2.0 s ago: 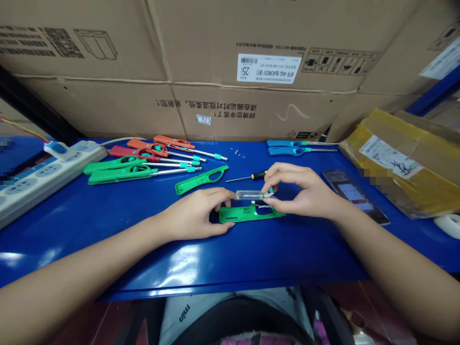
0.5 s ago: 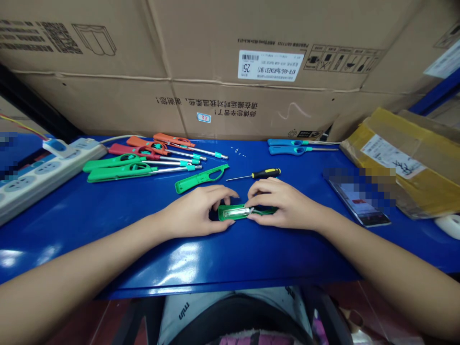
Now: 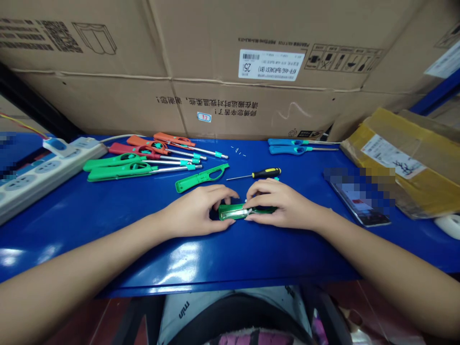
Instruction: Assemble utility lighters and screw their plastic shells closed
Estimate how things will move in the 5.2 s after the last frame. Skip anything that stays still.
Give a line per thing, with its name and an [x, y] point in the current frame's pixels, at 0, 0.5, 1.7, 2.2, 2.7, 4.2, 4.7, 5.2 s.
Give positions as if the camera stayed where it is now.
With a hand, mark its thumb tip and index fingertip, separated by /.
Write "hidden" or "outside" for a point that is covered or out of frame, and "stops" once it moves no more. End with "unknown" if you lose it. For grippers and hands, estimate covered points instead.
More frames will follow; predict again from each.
left hand: [230, 221]/[240, 202] [234, 209]/[240, 203] [234, 212]/[240, 206] [229, 213]/[239, 208] [228, 213]/[238, 208] [232, 215]/[245, 202] stops
right hand: [249, 217]/[246, 213] [253, 203]/[252, 201] [251, 208]/[252, 204] [257, 207]/[258, 205] [257, 205]/[259, 201] [253, 204]/[250, 211] [249, 202]/[252, 207] [266, 182]/[259, 170]

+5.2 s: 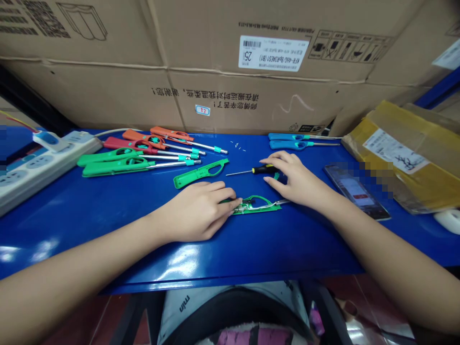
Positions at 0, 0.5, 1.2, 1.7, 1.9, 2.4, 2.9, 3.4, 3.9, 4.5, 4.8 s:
teal plastic trigger: [277, 176] [276, 181] [264, 181] [249, 194] [249, 194] [246, 196] [249, 209] [259, 195] [257, 202] [252, 202] [252, 204]
left hand: [232, 212]/[243, 204] [231, 211]/[247, 203] [231, 209]/[245, 199] [242, 204]/[241, 195] [240, 200]/[239, 197] [235, 198]/[239, 197] [232, 212]/[243, 208] [238, 207]/[242, 201] [238, 214]/[243, 204] stops
right hand: [266, 177]/[259, 165] [277, 180]/[272, 173] [262, 181]/[252, 174] [249, 199]/[252, 190] [246, 199]/[250, 193] [249, 195]/[241, 194] [255, 215]/[243, 206] [262, 202]/[257, 195] [263, 208]/[255, 204] [257, 205]/[251, 200] [257, 209]/[254, 204]

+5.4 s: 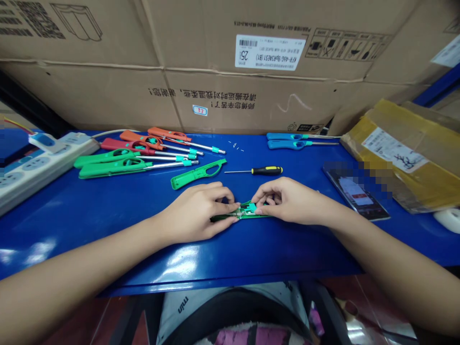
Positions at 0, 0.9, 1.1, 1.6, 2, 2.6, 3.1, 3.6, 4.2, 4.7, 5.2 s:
green lighter shell base half: [242, 213] [242, 211] [241, 209] [239, 207] [238, 207] [238, 207] [237, 208] [237, 209] [239, 206] [239, 204] [234, 198]
clear lighter fuel tank: [229, 215] [226, 212] [225, 210] [222, 208] [221, 208] [221, 208] [222, 210] [222, 210] [225, 208] [224, 202] [223, 197]
teal plastic trigger: [250, 207] [248, 206] [247, 206] [244, 204] [244, 203] [244, 204] [244, 205] [245, 207] [242, 207] [241, 205] [241, 198]
left hand: [235, 219]/[241, 211] [234, 217]/[241, 210] [231, 217]/[240, 206] [228, 214]/[238, 204] [228, 214]/[238, 204] [227, 214]/[237, 204] [227, 216]/[238, 205] [226, 216]/[240, 205] [238, 211]/[238, 211] [238, 208]/[238, 208] [234, 202]/[239, 187]
right hand: [256, 212]/[253, 208] [251, 211]/[250, 204] [253, 199]/[254, 198] [263, 212]/[256, 213] [267, 210]/[263, 212] [260, 206]/[256, 207] [258, 206]/[258, 216] [254, 214]/[253, 200] [251, 211]/[246, 208] [247, 209]/[252, 210] [250, 197]/[252, 192]

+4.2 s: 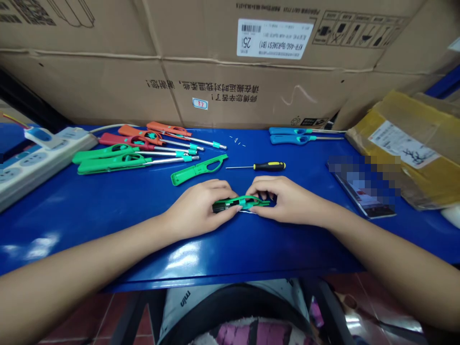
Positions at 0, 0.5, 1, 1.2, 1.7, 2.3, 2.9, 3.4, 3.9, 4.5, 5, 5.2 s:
green lighter shell base half: [241, 202] [241, 200] [236, 194] [233, 195] [236, 197] [237, 196] [238, 193] [235, 190] stops
clear lighter fuel tank: [226, 204] [226, 199] [225, 193] [223, 195] hidden hidden hidden hidden hidden hidden [220, 193] [223, 194]
teal plastic trigger: [244, 203] [243, 202] [243, 195] [242, 193] [244, 193] [244, 194] [242, 192] [238, 189] [239, 190] [240, 191] stops
left hand: [240, 207]/[240, 207] [240, 204]/[240, 205] [236, 198]/[241, 183] [235, 201]/[242, 184] [235, 202]/[244, 200] [235, 205]/[242, 202] [230, 203]/[239, 198] [228, 200]/[235, 198] [227, 200]/[235, 199] [229, 201]/[238, 197] [229, 197]/[237, 187] [226, 195]/[234, 189]
right hand: [253, 208]/[248, 204] [249, 206]/[254, 207] [252, 193]/[254, 188] [259, 197]/[259, 186] [260, 195]/[260, 198] [262, 197]/[262, 201] [273, 192]/[271, 192] [263, 189]/[259, 193] [267, 191]/[260, 197] [256, 192]/[260, 193] [258, 190]/[261, 193] [260, 191]/[263, 193]

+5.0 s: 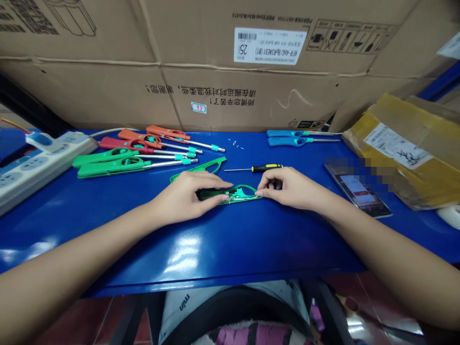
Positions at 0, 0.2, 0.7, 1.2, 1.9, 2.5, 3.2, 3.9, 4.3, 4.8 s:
left hand: [227, 199]/[235, 189] [224, 197]/[232, 191] [212, 198]/[227, 193] [227, 200]/[240, 187] [223, 202]/[242, 202] [225, 203]/[243, 201] [235, 202]/[238, 194] [222, 198]/[238, 191] [219, 199]/[240, 190] [215, 200]/[243, 193]
right hand: [256, 192]/[259, 194] [257, 192]/[261, 194] [258, 192]/[261, 194] [257, 192]/[260, 194] [253, 195]/[251, 190] [256, 195]/[252, 189] [249, 197]/[246, 193] [255, 195]/[253, 195] [260, 195]/[263, 198] [292, 162]/[288, 159]

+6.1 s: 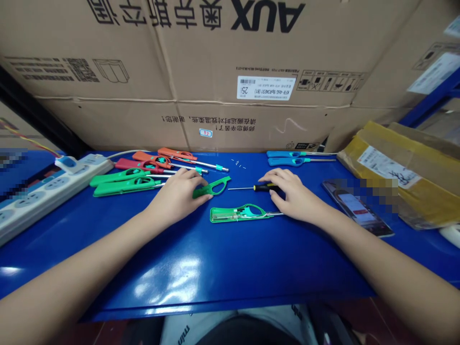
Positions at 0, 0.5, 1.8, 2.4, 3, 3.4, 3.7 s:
green lighter shell cover half: [204, 191] [237, 208] [244, 210] [243, 212] [240, 213] stops
left hand: [210, 196]/[206, 187] [224, 211]/[228, 203] [238, 221]/[242, 204] [231, 219]/[238, 210] [227, 220]/[233, 213] [229, 223]/[233, 212] [230, 226]/[232, 214]
right hand: [274, 191]/[259, 183] [256, 207]/[255, 209] [252, 221]/[243, 201] [252, 224]/[246, 208] [252, 220]/[244, 208] [251, 222]/[243, 207] [249, 224]/[242, 207]

